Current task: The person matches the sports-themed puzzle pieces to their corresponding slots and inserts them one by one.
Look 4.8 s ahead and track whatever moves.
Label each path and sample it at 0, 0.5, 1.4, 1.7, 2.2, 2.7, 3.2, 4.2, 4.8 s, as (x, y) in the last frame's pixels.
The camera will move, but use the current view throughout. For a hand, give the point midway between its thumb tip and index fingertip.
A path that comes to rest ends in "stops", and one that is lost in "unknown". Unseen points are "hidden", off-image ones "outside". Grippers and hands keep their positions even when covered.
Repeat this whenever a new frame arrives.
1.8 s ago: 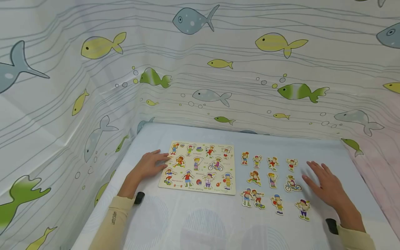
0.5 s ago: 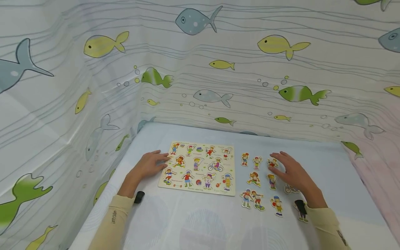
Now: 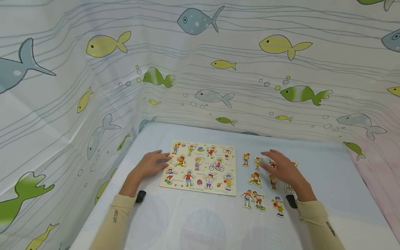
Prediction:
basketball player puzzle piece: (246, 159) (246, 159) (246, 159) (245, 160) (246, 160) (245, 160) (238, 158) (213, 153) (200, 153)
right hand: (259, 161) (251, 162) (241, 160) (241, 161) (241, 161) (240, 160) (233, 158) (209, 153) (195, 152)

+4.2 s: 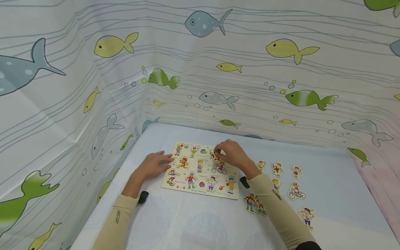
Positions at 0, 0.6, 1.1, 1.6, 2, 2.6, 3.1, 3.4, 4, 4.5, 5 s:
basketball player puzzle piece: (217, 156) (204, 155) (193, 152) (186, 152) (183, 151) (178, 150) stops
right hand: (212, 155) (198, 154) (188, 152) (182, 152) (178, 150) (174, 150) (173, 149) (173, 149) (173, 150) (173, 150) (176, 149)

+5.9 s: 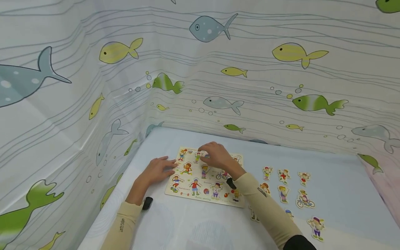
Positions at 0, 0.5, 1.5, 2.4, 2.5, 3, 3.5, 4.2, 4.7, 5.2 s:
green-shirted child puzzle piece: (267, 173) (267, 173) (267, 173) (267, 173) (267, 173) (267, 173) (267, 173) (267, 173) (261, 168) (250, 162)
right hand: (196, 156) (206, 158) (226, 163) (253, 166) (255, 166) (261, 173) (262, 175) (263, 173) (258, 168) (246, 161)

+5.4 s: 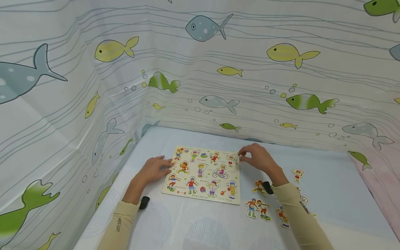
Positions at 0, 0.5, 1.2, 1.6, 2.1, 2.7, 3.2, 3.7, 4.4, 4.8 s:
green-shirted child puzzle piece: (239, 159) (226, 159) (214, 158) (208, 158) (202, 157) (196, 156) stops
right hand: (236, 158) (222, 158) (209, 158) (204, 158) (198, 157) (191, 156) (189, 156) stops

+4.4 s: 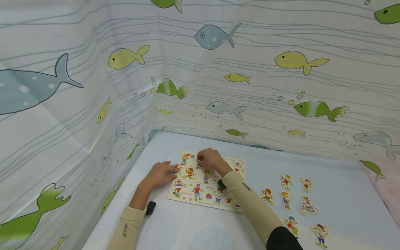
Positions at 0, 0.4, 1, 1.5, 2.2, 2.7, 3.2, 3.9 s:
right hand: (194, 163) (195, 162) (195, 162) (200, 158) (212, 161) (226, 161) (241, 164) (266, 172)

